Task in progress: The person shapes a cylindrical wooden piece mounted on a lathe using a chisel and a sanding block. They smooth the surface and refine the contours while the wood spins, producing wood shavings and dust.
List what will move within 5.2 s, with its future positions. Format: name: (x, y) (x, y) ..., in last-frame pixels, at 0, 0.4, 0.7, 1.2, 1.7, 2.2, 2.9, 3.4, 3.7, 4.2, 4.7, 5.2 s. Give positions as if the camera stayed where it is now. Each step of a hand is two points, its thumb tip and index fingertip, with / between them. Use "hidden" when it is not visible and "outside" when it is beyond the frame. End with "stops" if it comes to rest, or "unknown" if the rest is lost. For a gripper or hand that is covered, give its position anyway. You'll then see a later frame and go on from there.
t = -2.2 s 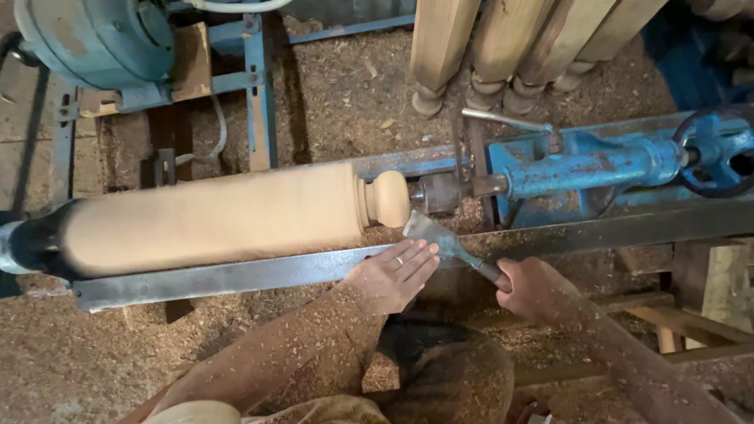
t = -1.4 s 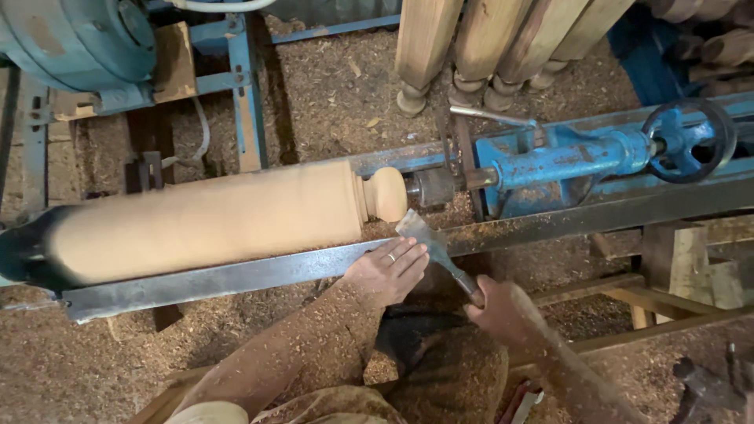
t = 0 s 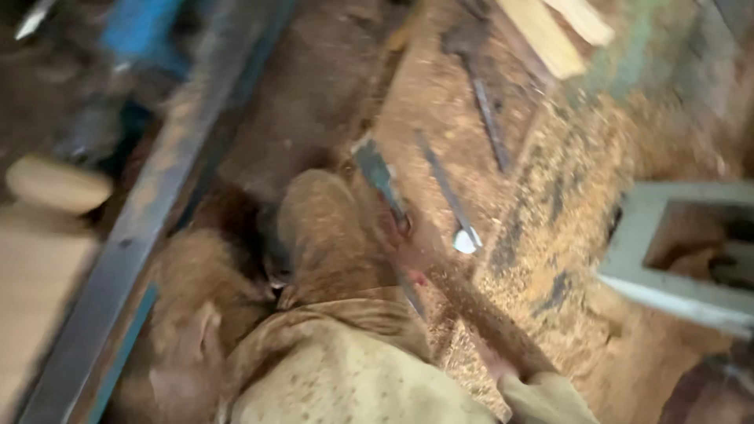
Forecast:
wide flat chisel with blue blade: (386, 194) (415, 257) (458, 219) stops
red-pink sandpaper strip: (386, 230) (386, 230) (416, 257) (322, 252) (190, 241) (169, 219) (159, 205) (144, 169) outside (8, 145) (15, 153) (17, 150)
left hand: (226, 322)/(215, 306) (233, 316)/(229, 304) (256, 317)/(256, 300) (261, 253)/(243, 226) (196, 197)/(204, 192) (144, 173)/(156, 143) (162, 192)/(173, 175) (200, 219)/(213, 190) (177, 217)/(180, 165) (147, 190)/(138, 187) (146, 188)/(140, 191) (150, 206)/(142, 194)
right hand: (390, 235)/(398, 219) (421, 269)/(430, 257) (395, 275)/(409, 262) (350, 246)/(333, 244) (282, 213)/(267, 223) (245, 225)/(237, 214) (236, 225)/(233, 174) (256, 168)/(251, 189) (207, 201)/(185, 183) (186, 209)/(199, 217) (181, 215)/(192, 214) (182, 217)/(202, 217)

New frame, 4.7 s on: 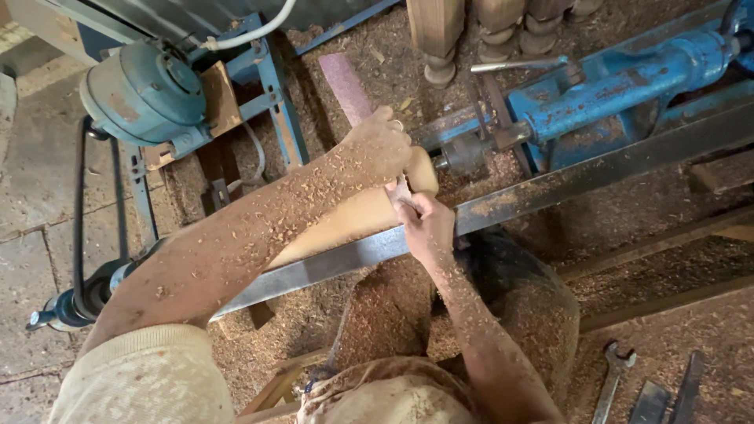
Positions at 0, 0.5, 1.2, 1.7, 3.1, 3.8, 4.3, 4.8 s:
left hand: (392, 164)/(386, 163) (384, 177)/(386, 165) (398, 167)/(392, 165) (396, 176)/(395, 165) (392, 175)/(390, 169) (378, 188)/(375, 184) (388, 173)/(383, 169) (389, 175)/(383, 173)
right hand: (400, 201)/(406, 205) (398, 202)/(410, 211) (399, 194)/(404, 195) (395, 194)/(406, 199) (407, 205)/(413, 198) (401, 209)/(396, 194) (408, 200)/(407, 190) (408, 200)/(404, 183)

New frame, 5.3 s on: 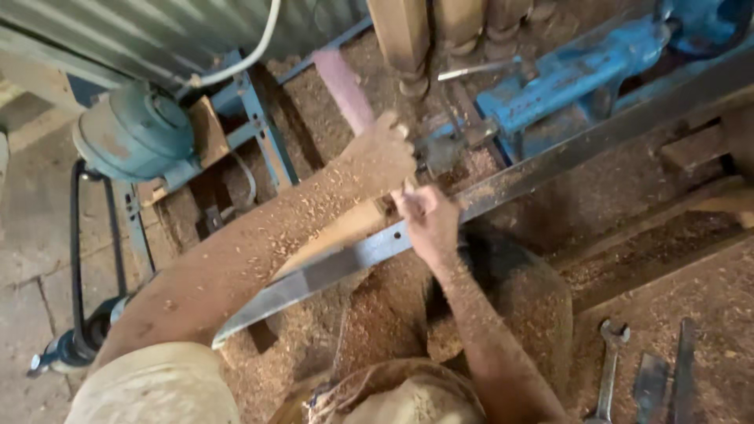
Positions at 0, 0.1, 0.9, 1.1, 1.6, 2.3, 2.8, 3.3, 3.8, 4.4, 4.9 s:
red-pink sandpaper strip: (363, 119) (365, 120) (360, 133) (360, 131) (357, 131) (343, 132) (347, 132) (348, 127) (344, 133) (333, 118) (344, 118)
left hand: (399, 172)/(395, 162) (392, 175)/(387, 175) (397, 178)/(387, 180) (398, 180)/(391, 180) (403, 181)/(398, 181) (370, 179)/(363, 180) (374, 182)/(371, 185) (380, 185)/(377, 174) (383, 175)/(378, 168) (397, 152)/(386, 147) (381, 162)/(374, 166)
right hand: (401, 195)/(408, 197) (395, 194)/(403, 199) (391, 195)/(401, 186) (395, 195)/(405, 187) (394, 197)/(404, 195) (391, 209)/(388, 197) (391, 205)/(388, 191) (384, 193)/(392, 205) (385, 192)/(396, 196) (408, 212)/(406, 183) (392, 223)/(391, 188)

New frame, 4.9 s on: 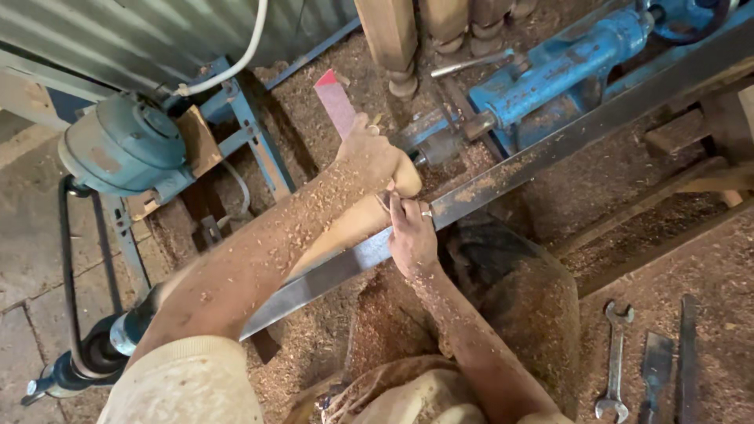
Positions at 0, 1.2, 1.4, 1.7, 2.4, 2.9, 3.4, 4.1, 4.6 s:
red-pink sandpaper strip: (346, 126) (362, 115) (361, 118) (365, 118) (356, 115) (365, 115) (372, 115) (381, 112) (381, 107)
left hand: (383, 168)/(377, 172) (394, 166)/(389, 166) (397, 164)/(391, 164) (401, 162)/(396, 162) (403, 169)/(400, 158) (400, 160)/(398, 157) (413, 161)/(413, 152) (411, 180)/(419, 147) (423, 153)/(421, 143)
right hand: (397, 227)/(395, 193) (409, 196)/(415, 195) (402, 195)/(416, 202) (407, 195)/(418, 198) (405, 192)/(418, 197) (403, 192)/(417, 197) (408, 194)/(423, 200) (413, 195)/(427, 197) (415, 190)/(426, 195)

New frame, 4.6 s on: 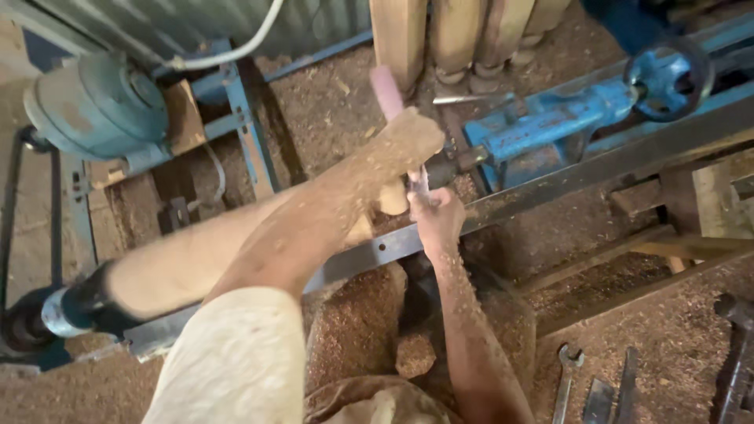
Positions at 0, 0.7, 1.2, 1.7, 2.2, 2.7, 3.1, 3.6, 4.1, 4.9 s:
red-pink sandpaper strip: (394, 108) (402, 187) (395, 181) (397, 177) (396, 186) (397, 184) (400, 185) (399, 183) (403, 179) (405, 185)
left hand: (425, 162)/(425, 152) (394, 184)/(390, 176) (394, 180)/(394, 148) (391, 176)/(393, 144) (395, 173)/(384, 160) (388, 188)/(396, 157) (398, 172)/(394, 147) (400, 171)/(396, 150) (396, 175)/(400, 142) (403, 176)/(409, 146)
right hand: (413, 197)/(422, 204) (406, 213)/(412, 184) (399, 222)/(408, 187) (403, 219)/(410, 183) (408, 201)/(411, 180) (400, 221)/(409, 187) (410, 208)/(414, 181) (410, 206)/(413, 180) (406, 215)/(414, 180) (414, 212)/(413, 182)

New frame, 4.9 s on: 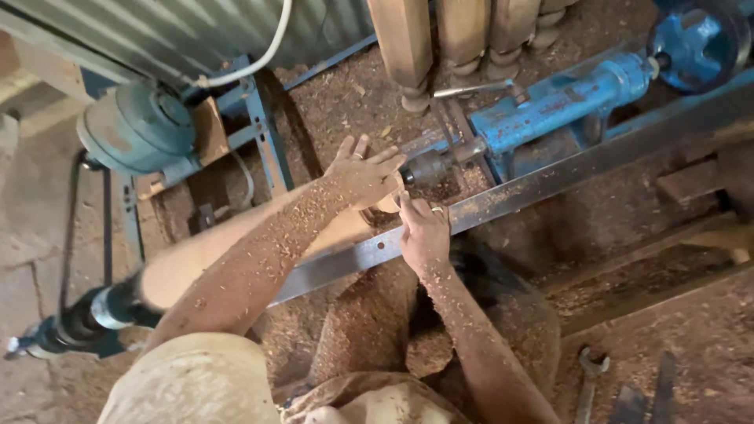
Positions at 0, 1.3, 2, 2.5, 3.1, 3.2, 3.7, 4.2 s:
red-pink sandpaper strip: (397, 196) (379, 143) (367, 119) (377, 119) (380, 116) (379, 115) (382, 112) (356, 129)
left hand: (395, 187)/(401, 156) (398, 182)/(397, 166) (401, 166)/(398, 164) (396, 186)/(414, 160) (406, 183)/(417, 165) (408, 181)/(418, 165) (414, 165)/(418, 155) (392, 169)/(394, 172)
right hand: (406, 222)/(401, 193) (413, 198)/(408, 189) (404, 205)/(418, 213) (409, 204)/(421, 209) (413, 207)/(424, 210) (413, 206)/(423, 210) (409, 201)/(417, 207) (409, 208)/(405, 188)

